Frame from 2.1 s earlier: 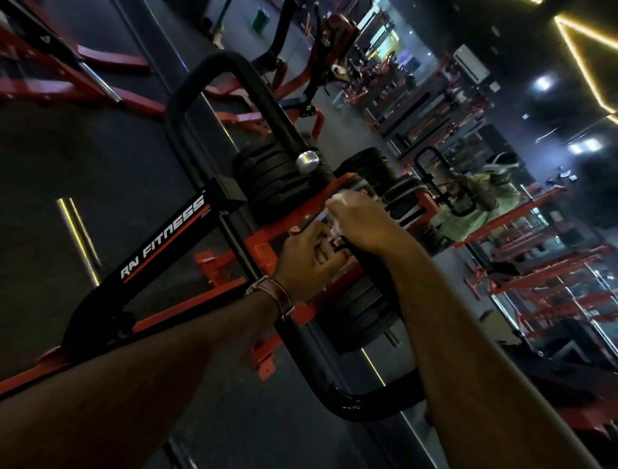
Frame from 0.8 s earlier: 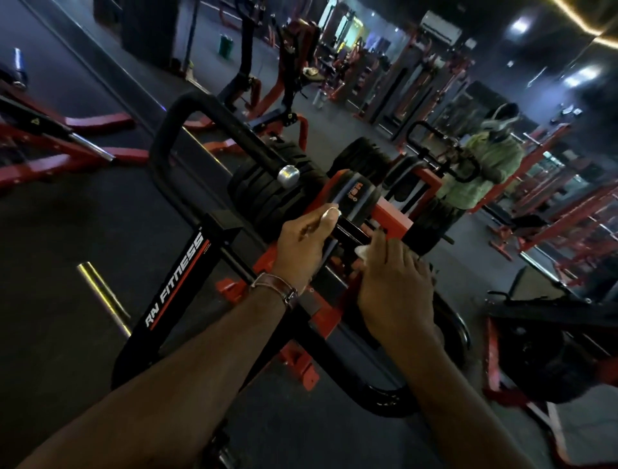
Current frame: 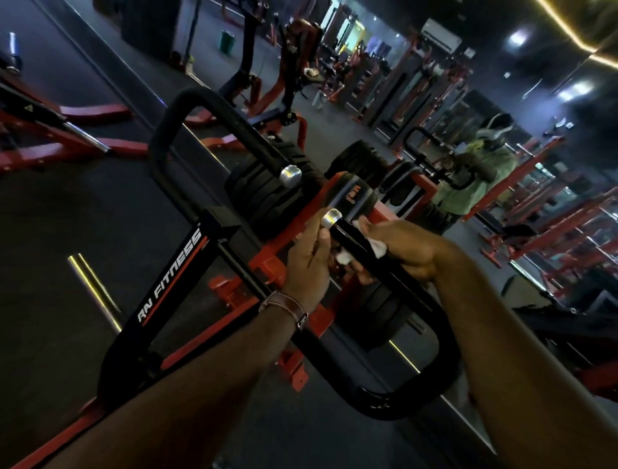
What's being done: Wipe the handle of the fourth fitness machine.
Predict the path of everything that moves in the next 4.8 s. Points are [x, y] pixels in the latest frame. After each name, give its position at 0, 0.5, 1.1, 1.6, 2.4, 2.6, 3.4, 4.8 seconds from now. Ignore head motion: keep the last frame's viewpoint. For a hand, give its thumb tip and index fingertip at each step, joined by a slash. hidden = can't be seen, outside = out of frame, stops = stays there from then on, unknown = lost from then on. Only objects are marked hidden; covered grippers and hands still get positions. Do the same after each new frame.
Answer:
crumpled white wipe: [369, 250] [370, 240] hidden hidden hidden [439, 318] [441, 316] outside
left hand: [325, 229]/[331, 211] [340, 233]/[330, 205] [356, 254]/[339, 212] [365, 261]/[351, 216] [388, 285]/[400, 261] [397, 286]/[403, 263] [393, 338]/[391, 301] outside
right hand: [354, 222]/[344, 252] [361, 234]/[351, 246] [350, 254]/[361, 226] [361, 269]/[376, 241] [408, 293]/[417, 279] [435, 318]/[445, 311] [440, 318]/[440, 307] outside

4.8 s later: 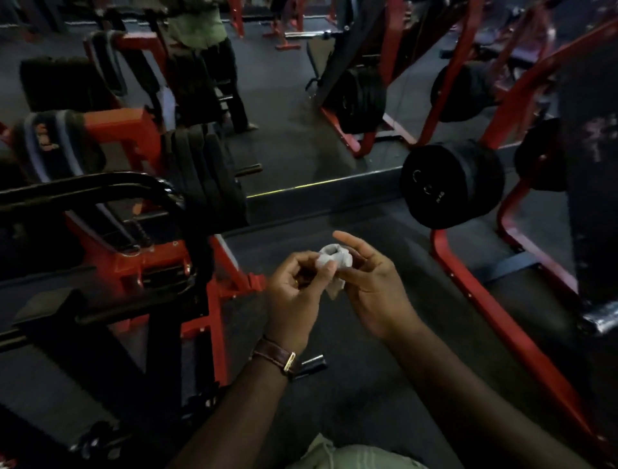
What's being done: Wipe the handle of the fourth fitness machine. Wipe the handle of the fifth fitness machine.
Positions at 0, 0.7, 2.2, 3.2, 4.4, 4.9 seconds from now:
crumpled white wipe: [334, 263] [578, 275] outside outside hidden hidden
left hand: [329, 263]/[325, 263] [559, 279]/[586, 268] outside outside unknown
right hand: [335, 271]/[333, 240] [607, 274]/[599, 272] outside outside unknown

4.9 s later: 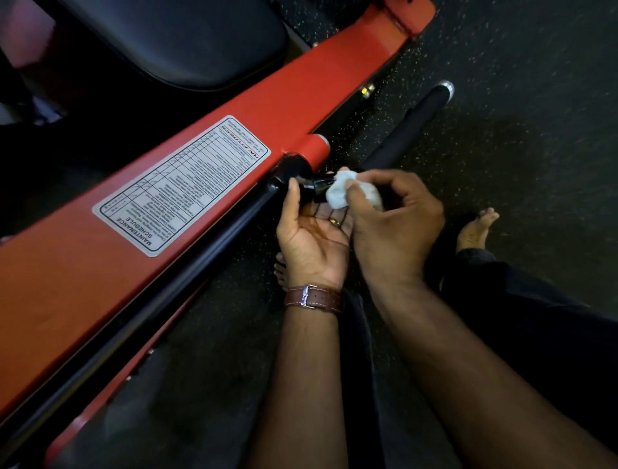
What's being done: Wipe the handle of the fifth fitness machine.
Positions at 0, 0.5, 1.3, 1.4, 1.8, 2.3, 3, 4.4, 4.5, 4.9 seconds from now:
crumpled white wipe: hidden [344, 173] [380, 167] [359, 189] [378, 189] [367, 153] [378, 152] [412, 152] [367, 154] [395, 172]

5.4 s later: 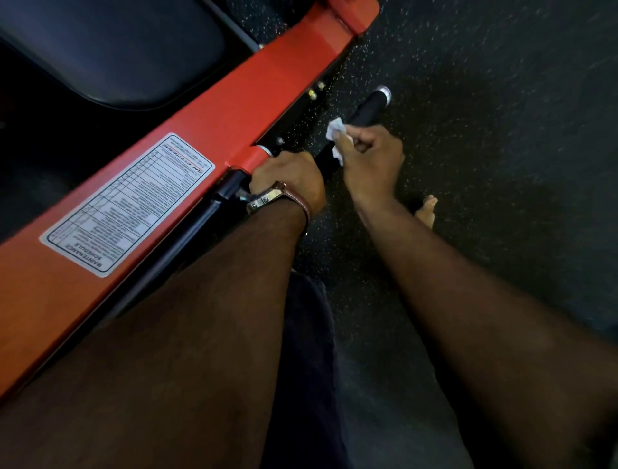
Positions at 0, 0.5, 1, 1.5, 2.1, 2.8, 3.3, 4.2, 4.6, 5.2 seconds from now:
crumpled white wipe: [337, 134] [329, 130] [333, 141] [364, 140] [332, 144] [345, 118] [350, 123] [351, 154] [362, 127] [343, 125]
left hand: [306, 187]/[299, 177] [307, 187]/[300, 182] [315, 171]/[306, 176] [313, 170]/[304, 169] [325, 172]/[309, 171] [313, 167]/[310, 163] [315, 160]/[310, 164] [330, 162]/[314, 162] [323, 163]/[315, 162] [326, 159]/[318, 159]
right hand: [334, 132]/[338, 132] [334, 133]/[338, 130] [339, 143]/[344, 144] [360, 143]/[356, 149] [339, 164]/[326, 154] [352, 112]/[358, 111] [358, 129]/[360, 115] [345, 153]/[337, 145] [363, 133]/[365, 129] [360, 126]/[352, 115]

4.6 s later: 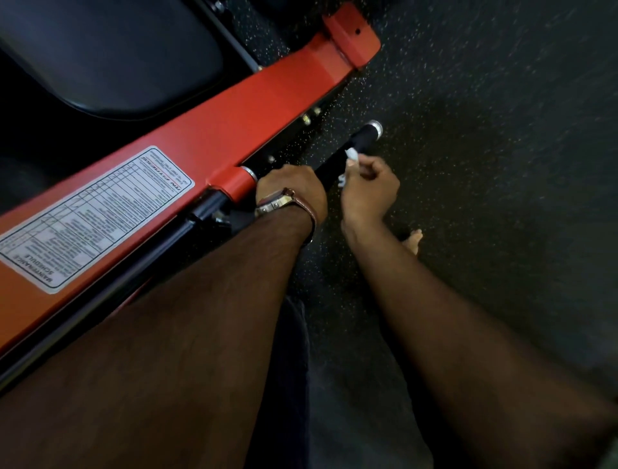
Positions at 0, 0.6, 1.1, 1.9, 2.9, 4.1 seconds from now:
crumpled white wipe: [350, 159] [331, 154] [365, 132] [375, 138] [368, 120] [362, 119]
left hand: [307, 190]/[300, 188] [310, 186]/[303, 185] [313, 191]/[304, 187] [313, 189]/[305, 185] [317, 188]/[309, 180] [323, 185]/[312, 181]
right hand: [350, 164]/[352, 161] [348, 157]/[341, 146] [369, 144]/[367, 128] [366, 147]/[366, 146] [375, 126]/[373, 120] [374, 124]/[362, 123]

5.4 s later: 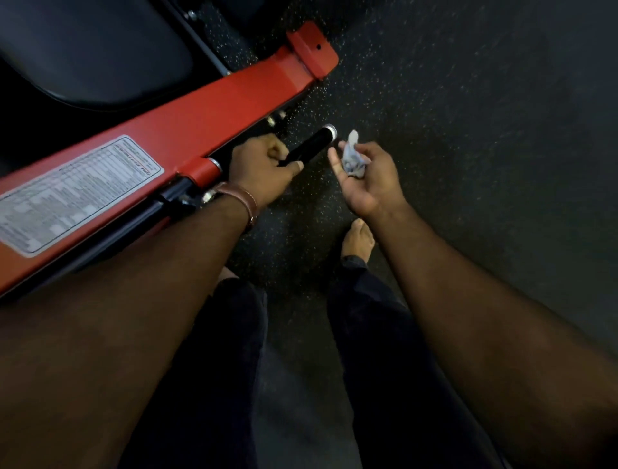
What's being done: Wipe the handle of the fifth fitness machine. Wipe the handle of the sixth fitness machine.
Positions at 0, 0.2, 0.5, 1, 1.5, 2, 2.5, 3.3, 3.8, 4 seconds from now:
crumpled white wipe: [353, 158] [357, 166] [361, 112] hidden hidden hidden hidden hidden hidden hidden
left hand: [300, 166]/[289, 161] [312, 162]/[302, 158] [372, 165]/[349, 145] unknown
right hand: [351, 151]/[347, 145] [354, 162]/[348, 150] [343, 157]/[335, 129] unknown

